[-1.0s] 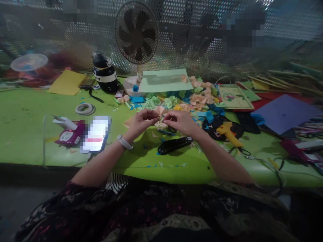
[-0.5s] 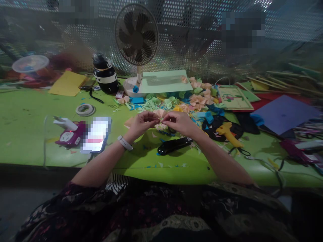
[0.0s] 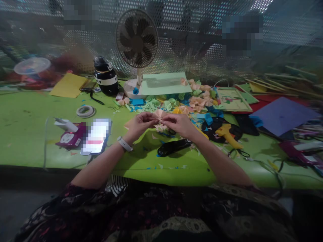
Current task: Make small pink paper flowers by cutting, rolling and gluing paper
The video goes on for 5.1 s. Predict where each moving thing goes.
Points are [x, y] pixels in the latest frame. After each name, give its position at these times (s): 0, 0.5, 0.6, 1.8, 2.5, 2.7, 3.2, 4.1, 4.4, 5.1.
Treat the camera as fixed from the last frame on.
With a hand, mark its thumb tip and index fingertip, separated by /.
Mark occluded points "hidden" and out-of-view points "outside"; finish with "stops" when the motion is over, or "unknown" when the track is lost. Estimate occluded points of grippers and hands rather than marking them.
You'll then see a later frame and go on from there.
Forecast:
left hand: [160, 121]/[155, 118] [158, 118]/[157, 118] [159, 119]/[157, 119] [159, 124]/[161, 124] stops
right hand: [162, 122]/[160, 122] [162, 121]/[162, 123] [163, 120]/[162, 123] [166, 118]/[164, 121] [165, 117]/[164, 120] [165, 118]/[163, 120] [165, 118]/[163, 120] [164, 119]/[164, 121] [165, 119]/[166, 115] [166, 118]/[166, 112]

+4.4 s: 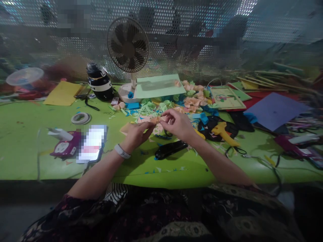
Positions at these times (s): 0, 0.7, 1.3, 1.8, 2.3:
small pink paper flower: [157, 120] [158, 121] [156, 117] [150, 110] [156, 115]
left hand: [154, 127]/[155, 126] [155, 129]/[156, 128] [151, 124]/[155, 119] [147, 120]/[150, 114] [152, 125]/[154, 118]
right hand: [160, 122]/[161, 117] [161, 121]/[161, 115] outside unknown

